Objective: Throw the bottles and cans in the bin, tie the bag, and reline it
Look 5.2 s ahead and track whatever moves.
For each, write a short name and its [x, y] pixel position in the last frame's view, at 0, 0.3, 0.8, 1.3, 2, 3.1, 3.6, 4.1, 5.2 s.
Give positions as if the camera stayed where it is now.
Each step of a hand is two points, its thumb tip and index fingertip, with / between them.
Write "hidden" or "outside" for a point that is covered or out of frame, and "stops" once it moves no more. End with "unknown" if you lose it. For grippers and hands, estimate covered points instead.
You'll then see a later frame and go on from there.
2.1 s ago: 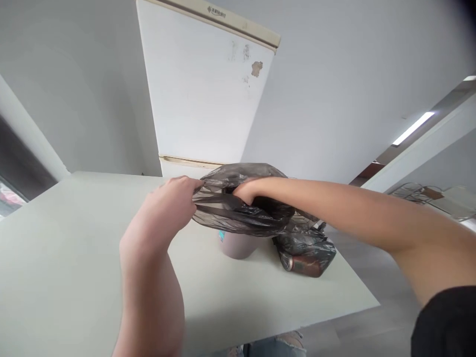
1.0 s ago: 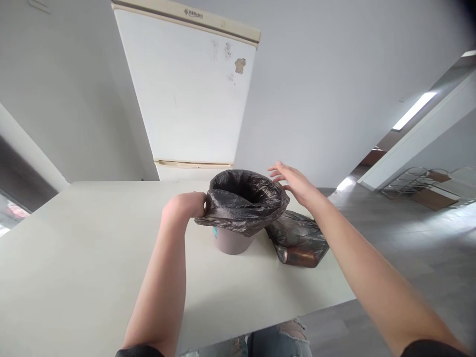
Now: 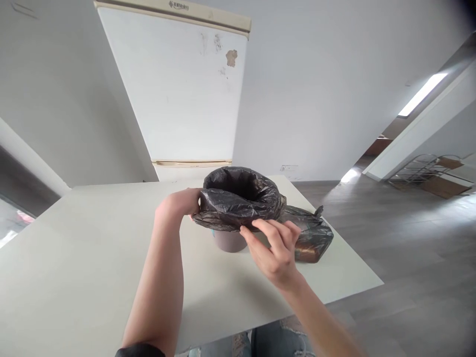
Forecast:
small mauve waste bin: [233, 231] [233, 231] [233, 231] [233, 227] [251, 190] [273, 193] stops
black bin liner: [238, 198] [238, 198] [237, 200] [234, 199] [254, 166] [282, 172] stops
black plastic trash bag: [308, 235] [308, 235] [308, 235] [308, 235] [308, 235] [278, 235] [223, 213] [212, 203] [217, 204]
left hand: [196, 217]/[202, 210] [196, 207]/[205, 201] [186, 202]/[196, 191] [162, 176]/[181, 154] [168, 175]/[193, 162] [213, 246]/[185, 265] [224, 210]/[223, 209] [223, 221]/[223, 213] [203, 213]/[207, 211]
right hand: [250, 234]/[240, 233] [245, 243]/[236, 241] [248, 232]/[281, 204] [247, 218]/[238, 206] [260, 175]/[260, 171] [307, 232]/[297, 226] [234, 234]/[228, 219] [232, 217]/[229, 213] [244, 211]/[239, 213]

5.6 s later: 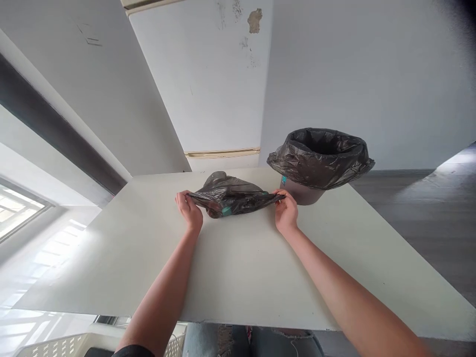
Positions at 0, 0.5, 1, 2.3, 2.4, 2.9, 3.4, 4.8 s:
black plastic trash bag: [231, 195] [232, 201] [237, 202] [233, 211] [233, 211] [236, 213] [237, 210] hidden
clear bottle with teal cap: hidden hidden hidden hidden hidden hidden [230, 221] [146, 227]
left hand: [186, 195]/[192, 195] [177, 196]/[180, 198] [202, 190]/[206, 191] [192, 201]/[195, 200] [195, 204]/[197, 203] [209, 215]/[206, 209] [202, 218]/[203, 216] unknown
right hand: [280, 198]/[279, 199] [291, 194]/[284, 198] [246, 219]/[255, 231] [233, 239]/[230, 239] [236, 232]/[228, 231] [233, 234]/[221, 222] [232, 233]/[227, 227] [133, 220]/[143, 204]

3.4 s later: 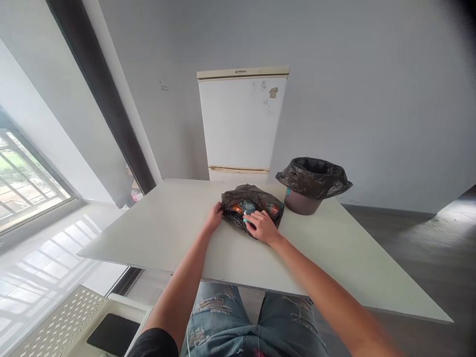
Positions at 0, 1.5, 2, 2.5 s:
clear bottle with teal cap: [248, 209] [189, 205] [187, 203] [187, 202]
right hand: [247, 221]/[243, 218] [181, 199]/[188, 190] [185, 218]/[191, 205] [229, 203]/[230, 207]

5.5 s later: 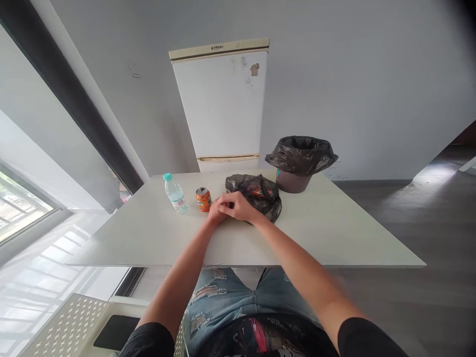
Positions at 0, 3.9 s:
left hand: [228, 201]/[229, 201] [234, 199]/[236, 189]
right hand: [218, 205]/[218, 210] [263, 193]/[262, 191]

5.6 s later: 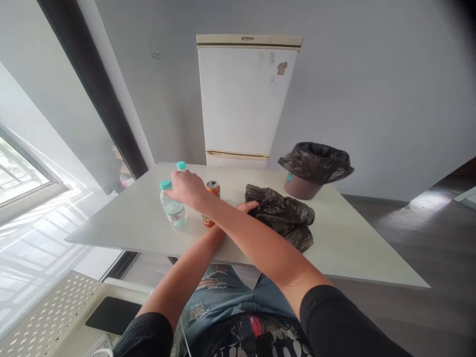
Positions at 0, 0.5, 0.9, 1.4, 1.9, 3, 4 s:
black plastic trash bag: hidden [282, 215] [285, 215] [273, 214] [268, 218] [266, 251] [267, 225]
right hand: [165, 192]/[174, 188] [174, 193]/[176, 190] [228, 203]/[225, 199] [291, 252]/[277, 247] [297, 245]/[290, 241] [324, 221]/[323, 214] [277, 210]/[273, 200]

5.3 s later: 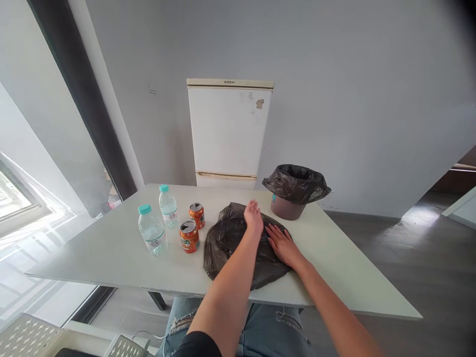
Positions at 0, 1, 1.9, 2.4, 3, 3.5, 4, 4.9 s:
black plastic trash bag: [242, 246] [250, 243] [258, 264] [256, 256] [262, 249] [262, 244] [254, 243] [261, 239]
left hand: [253, 204]/[253, 198] [238, 206]/[242, 204] [212, 291]/[234, 286] [232, 231]/[234, 225] [252, 249]/[252, 232] [254, 240]/[253, 226] [301, 251]/[293, 232] [243, 233]/[240, 221]
right hand: [269, 239]/[265, 229] [277, 233]/[273, 223] [303, 293]/[292, 292] [291, 241]/[289, 242] [270, 256]/[270, 240] [300, 245]/[290, 236] [305, 247]/[294, 236] [298, 244]/[294, 234]

